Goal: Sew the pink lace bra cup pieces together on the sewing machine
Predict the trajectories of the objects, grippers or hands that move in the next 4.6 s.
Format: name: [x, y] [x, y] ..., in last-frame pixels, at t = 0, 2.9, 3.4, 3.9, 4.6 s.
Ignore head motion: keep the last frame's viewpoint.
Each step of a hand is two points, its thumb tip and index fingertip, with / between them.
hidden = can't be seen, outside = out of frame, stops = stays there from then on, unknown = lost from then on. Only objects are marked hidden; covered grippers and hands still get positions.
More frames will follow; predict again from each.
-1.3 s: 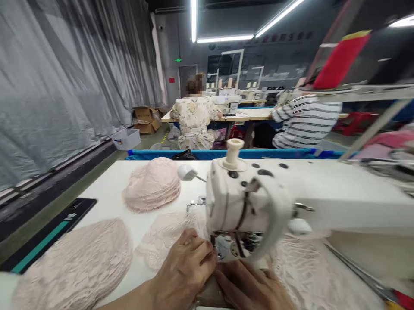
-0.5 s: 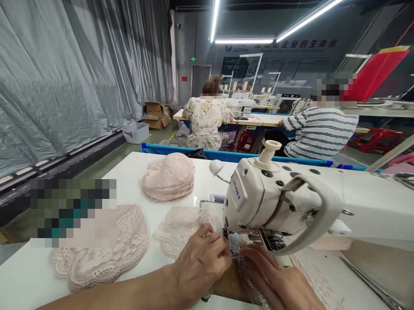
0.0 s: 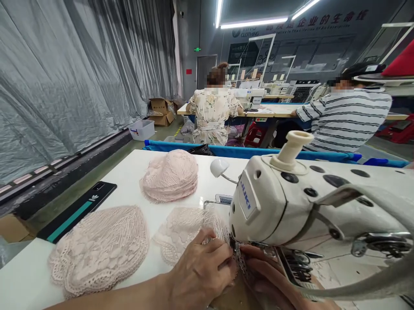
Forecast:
left hand: [234, 271]/[230, 269] [236, 262]/[237, 266] [235, 261]/[236, 268] [235, 260]/[235, 268] [238, 264]/[237, 271]

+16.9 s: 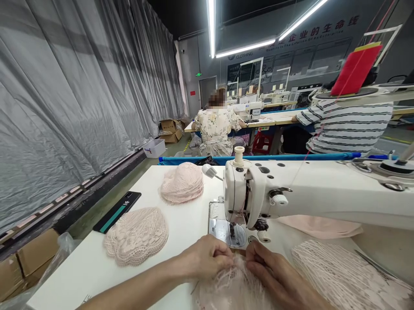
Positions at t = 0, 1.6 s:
pink lace bra cup piece: [230, 287] [236, 270]
left hand: [236, 265]/[226, 270] [235, 250]/[236, 252]
right hand: [248, 254]/[257, 271] [241, 276]/[235, 252]

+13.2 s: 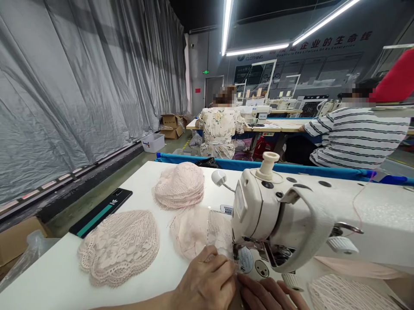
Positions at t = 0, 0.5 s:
left hand: [235, 275]/[231, 283] [226, 266]/[229, 253]

